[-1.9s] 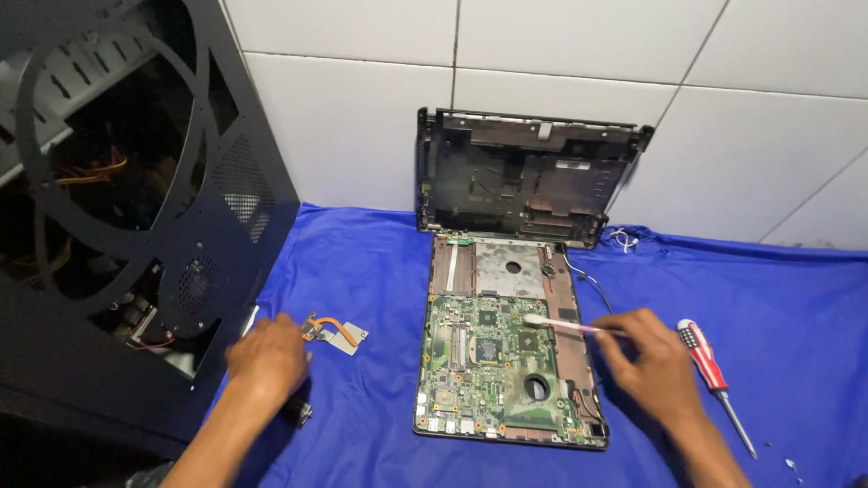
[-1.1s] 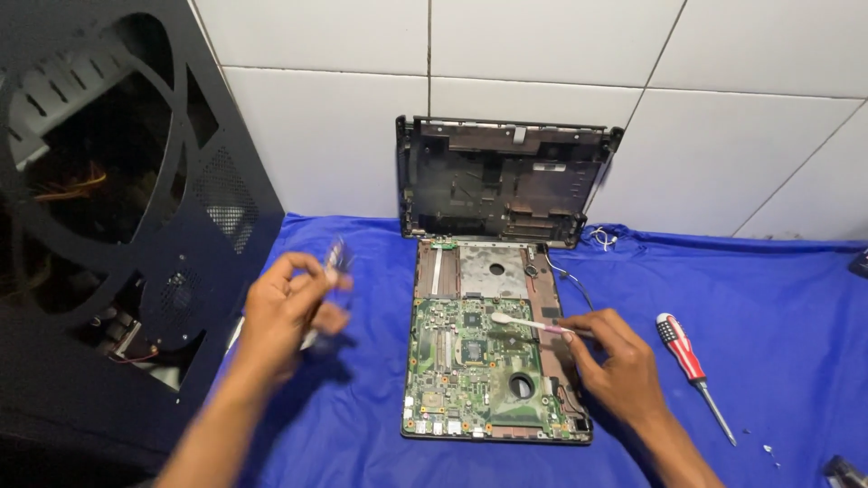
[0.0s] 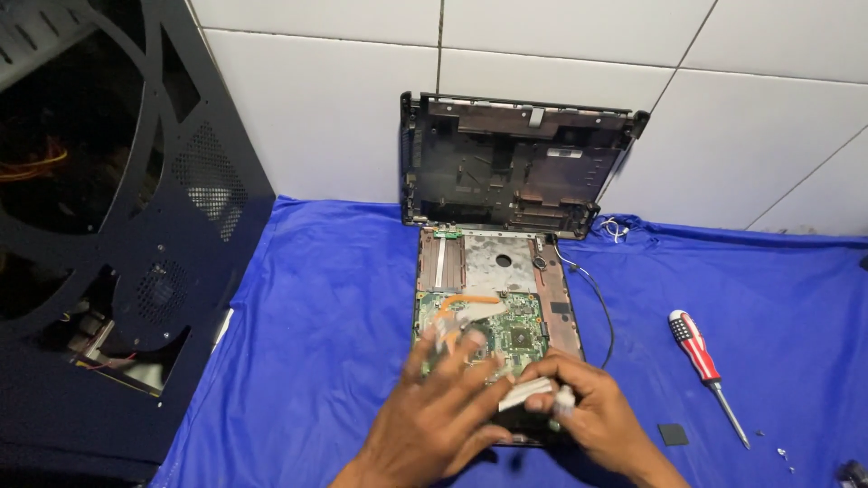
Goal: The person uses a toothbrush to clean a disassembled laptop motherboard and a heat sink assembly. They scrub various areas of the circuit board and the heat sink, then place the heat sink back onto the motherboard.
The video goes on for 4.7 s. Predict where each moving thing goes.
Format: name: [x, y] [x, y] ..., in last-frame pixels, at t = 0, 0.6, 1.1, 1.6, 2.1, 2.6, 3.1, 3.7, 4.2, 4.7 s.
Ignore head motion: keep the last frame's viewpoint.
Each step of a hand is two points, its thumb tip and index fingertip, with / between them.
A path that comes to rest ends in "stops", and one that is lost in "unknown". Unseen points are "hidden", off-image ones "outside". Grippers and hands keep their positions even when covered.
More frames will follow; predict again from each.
white and pink toothbrush: [564, 400] [511, 386] [514, 368] [505, 379] [505, 377] [500, 379] [513, 372] [509, 372] [506, 373] [500, 376]
heat sink with copper pipe: [450, 336] [437, 398] [433, 393] [434, 411] [447, 380] [447, 385] [436, 385] [429, 408] stops
left hand: [513, 433]/[510, 377] [441, 396]/[447, 368] [472, 397]/[455, 354] [477, 410]/[457, 327] [467, 400]/[450, 332] [467, 399]/[451, 330] [468, 394]/[448, 329] [466, 397]/[448, 327] [474, 397]/[452, 332] [472, 403]/[458, 335]
right hand: [528, 398]/[521, 386] [536, 379]/[527, 367] [538, 367]/[534, 359] [527, 371]/[530, 373] [526, 373]/[531, 373] [521, 375]/[527, 372] [534, 371]/[538, 367] [530, 372]/[536, 368] [530, 371]/[528, 367] [520, 378]/[525, 373]

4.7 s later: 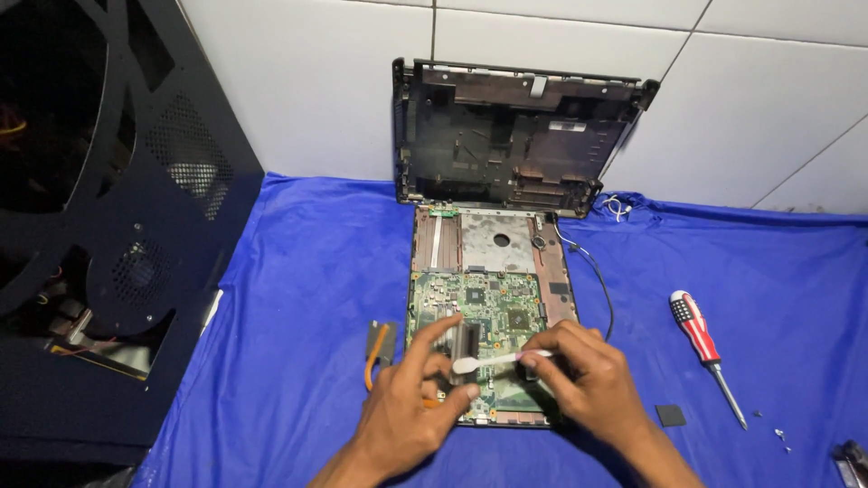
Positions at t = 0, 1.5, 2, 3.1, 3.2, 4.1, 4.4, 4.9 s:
white and pink toothbrush: [503, 359] [519, 339] [517, 336] [507, 347] [508, 358] [512, 335] [504, 347] [499, 353]
heat sink with copper pipe: [434, 396] [432, 397] [429, 397] [436, 394] [428, 387] stops
left hand: [475, 388]/[459, 319] [475, 388]/[457, 315] [471, 388]/[455, 314] [481, 385]/[461, 312] [471, 377]/[451, 308] [464, 372]/[442, 303] stops
right hand: [524, 362]/[528, 357] [547, 341]/[548, 338] [543, 337]/[545, 337] [532, 348]/[531, 347] [530, 359]/[529, 357] [538, 341]/[536, 338] [528, 350]/[529, 345] [525, 357]/[519, 348]

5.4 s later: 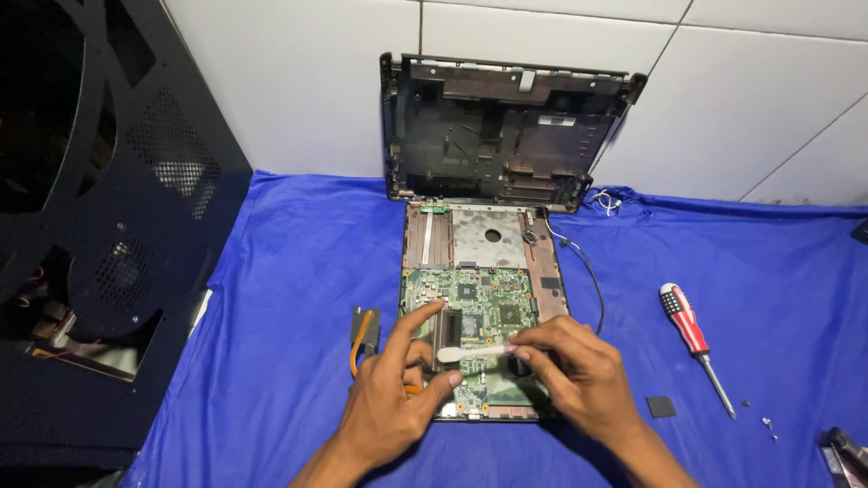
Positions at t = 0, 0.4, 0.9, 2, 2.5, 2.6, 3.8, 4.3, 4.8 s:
white and pink toothbrush: [488, 351] [506, 336] [508, 325] [511, 319] [517, 344] [523, 377] [493, 336] [508, 336] [503, 339]
heat sink with copper pipe: [415, 385] [415, 385] [418, 386] [422, 381] [389, 371] [388, 359] [416, 320] [423, 329] [423, 336]
left hand: [460, 376]/[440, 304] [458, 375]/[442, 302] [459, 378]/[444, 303] [454, 377]/[450, 308] [476, 404]/[477, 331] [476, 401]/[487, 342] [420, 349]/[431, 324] [406, 344]/[424, 322] [398, 350]/[426, 323]
right hand: [518, 353]/[514, 344] [537, 341]/[532, 336] [539, 331]/[535, 328] [542, 327]/[540, 325] [502, 370]/[509, 336] [502, 369]/[513, 373] [533, 356]/[517, 328] [549, 341]/[534, 335] [543, 344]/[530, 336]

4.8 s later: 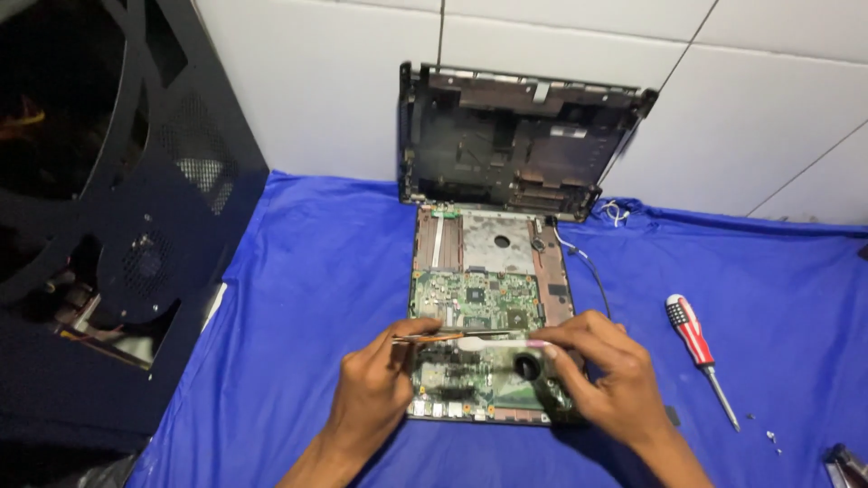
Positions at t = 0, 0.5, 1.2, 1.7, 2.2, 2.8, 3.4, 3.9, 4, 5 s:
white and pink toothbrush: [507, 343] [514, 337] [547, 321] [505, 346] [511, 341] [533, 324] [514, 358] [505, 348] [516, 374] [571, 305]
heat sink with copper pipe: [429, 338] [430, 342] [422, 332] [435, 352] [435, 342] [412, 359] [360, 364] [373, 361] [358, 351] [473, 306]
left hand: [403, 350]/[432, 325] [406, 354]/[432, 324] [405, 346]/[428, 331] [417, 349]/[439, 330] [412, 344]/[433, 327] [431, 350]/[432, 320] [415, 329]/[432, 325] [434, 347]/[449, 338] [415, 330]/[433, 319] [469, 375]/[478, 330]
right hand: [547, 349]/[534, 341] [547, 348]/[536, 336] [584, 330]/[572, 321] [540, 355]/[528, 339] [546, 349]/[535, 338] [569, 333]/[558, 325] [550, 358]/[538, 347] [537, 357]/[522, 347] [546, 370]/[534, 361] [558, 331]/[568, 311]

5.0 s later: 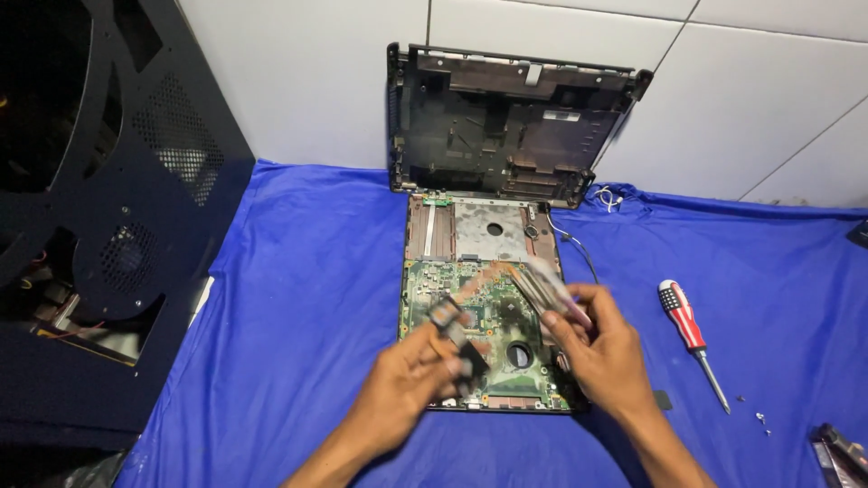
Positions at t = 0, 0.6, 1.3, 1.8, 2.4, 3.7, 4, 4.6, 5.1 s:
white and pink toothbrush: [562, 294] [478, 309] [477, 313] [528, 279] [582, 260] [594, 312] [540, 320] [491, 323] [510, 301]
heat sink with copper pipe: [464, 297] [427, 275] [459, 294] [440, 287] [425, 309] [431, 347] [418, 335] [395, 322] [382, 313]
left hand: [460, 365]/[469, 320] [439, 348]/[446, 334] [450, 364]/[456, 363] [441, 352]/[453, 336] [409, 337]/[423, 309] [476, 369]/[491, 341] [460, 352]/[476, 331] [441, 341]/[452, 321] [426, 323]/[441, 306]
right hand: [549, 320]/[559, 300] [525, 332]/[512, 316] [526, 337]/[506, 322] [569, 307]/[558, 291] [608, 290]/[601, 274] [529, 333]/[526, 321] [523, 341]/[525, 307] [527, 339]/[516, 325] [543, 322]/[535, 308]

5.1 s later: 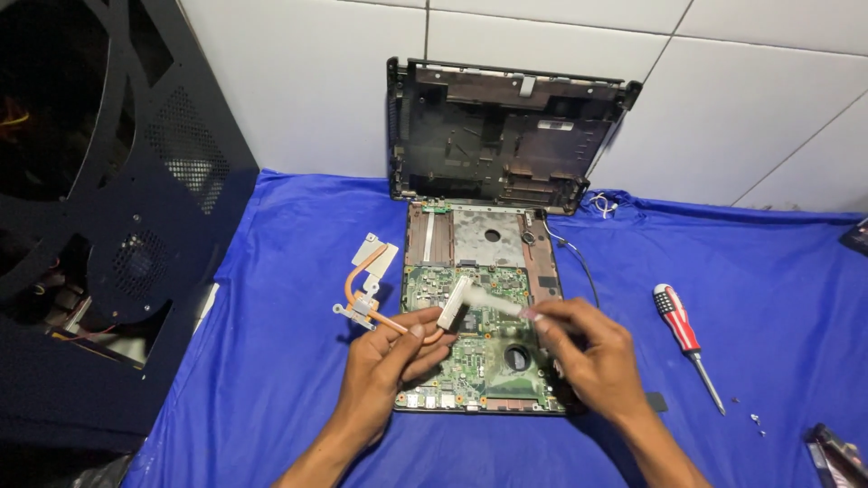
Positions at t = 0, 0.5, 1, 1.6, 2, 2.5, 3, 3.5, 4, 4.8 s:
white and pink toothbrush: [507, 306] [489, 320] [503, 312] [510, 321] [516, 322] [495, 302] [506, 276] [532, 309] [508, 309] [588, 305]
heat sink with copper pipe: [381, 319] [385, 325] [385, 324] [392, 324] [388, 309] [411, 321] [420, 327] [344, 301] [380, 320] [349, 326]
left hand: [424, 329]/[439, 312] [414, 329]/[429, 312] [412, 328]/[424, 310] [420, 332]/[435, 316] [425, 329]/[440, 326] [423, 337]/[445, 323] [420, 345]/[450, 324] [337, 286]/[365, 301] [403, 328]/[386, 309] [451, 398]/[445, 322]
right hand: [539, 327]/[531, 314] [525, 336]/[513, 325] [537, 323]/[529, 312] [546, 329]/[539, 318] [552, 332]/[544, 320] [528, 312]/[521, 300] [536, 295]/[528, 284] [561, 315]/[560, 310] [542, 320]/[534, 312] [621, 311]/[612, 308]

